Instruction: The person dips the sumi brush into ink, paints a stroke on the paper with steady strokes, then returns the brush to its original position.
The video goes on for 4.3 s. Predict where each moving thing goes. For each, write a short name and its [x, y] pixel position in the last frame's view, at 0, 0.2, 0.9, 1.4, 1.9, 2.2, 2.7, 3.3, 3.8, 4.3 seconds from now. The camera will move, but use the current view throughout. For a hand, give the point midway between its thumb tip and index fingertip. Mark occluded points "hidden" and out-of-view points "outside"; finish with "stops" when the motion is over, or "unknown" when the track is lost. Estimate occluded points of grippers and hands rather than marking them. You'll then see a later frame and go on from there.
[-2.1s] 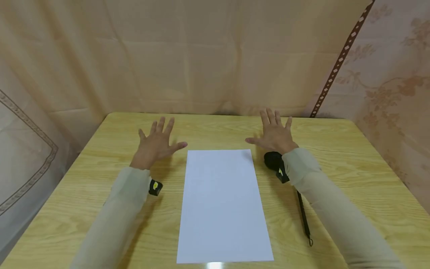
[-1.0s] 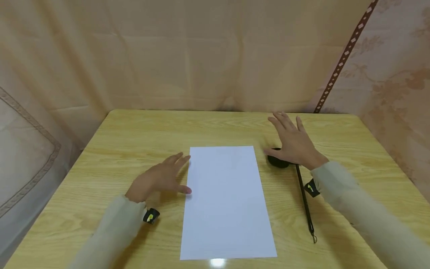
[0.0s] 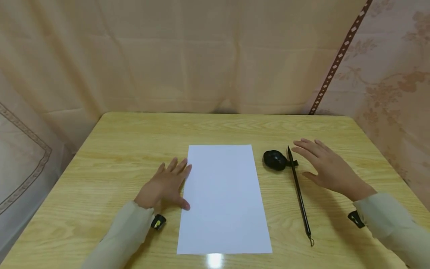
black calligraphy brush: [299, 194] [299, 194] [299, 194] [299, 193] [300, 192] [299, 182] [298, 164] [316, 121] [310, 114] [299, 120]
right hand: [298, 162] [296, 166] [298, 178] [294, 179] [297, 179] [296, 168] [297, 148] [296, 127] [293, 127] [288, 133]

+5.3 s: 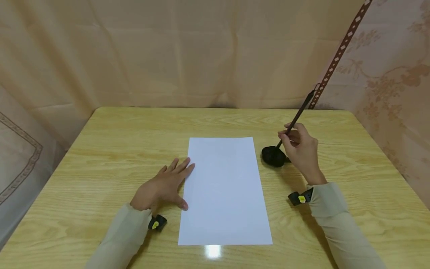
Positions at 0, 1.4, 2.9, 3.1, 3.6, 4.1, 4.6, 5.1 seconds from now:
right hand: [283, 131] [286, 131] [295, 125] [294, 126] stops

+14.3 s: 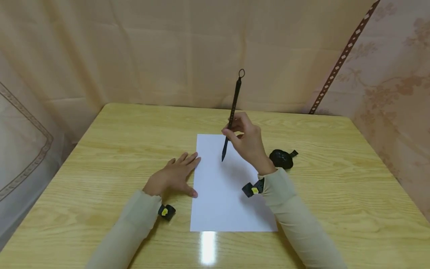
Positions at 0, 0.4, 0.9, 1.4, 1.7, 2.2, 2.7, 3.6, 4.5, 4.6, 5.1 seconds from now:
black calligraphy brush: [231, 120] [224, 122] [219, 125] [218, 127] [218, 127] [217, 128] [219, 128] [219, 128] [223, 129] [223, 129] [227, 130]
right hand: [227, 126] [218, 129] [214, 132] [213, 133] [213, 133] [211, 135] [214, 135] [214, 135] [217, 137] [217, 137] [221, 137]

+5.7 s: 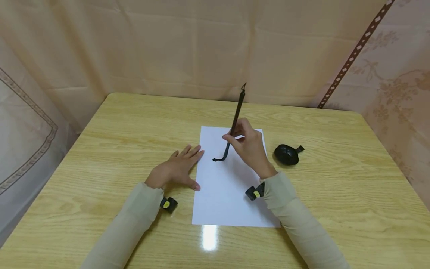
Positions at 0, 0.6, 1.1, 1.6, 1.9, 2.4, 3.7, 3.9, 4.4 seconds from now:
black calligraphy brush: [234, 125] [237, 125] [240, 125] [244, 125] [247, 125] [251, 125] [262, 124] [263, 124] [266, 124]
right hand: [228, 132] [231, 133] [233, 132] [237, 133] [240, 132] [245, 132] [256, 132] [256, 132] [259, 131]

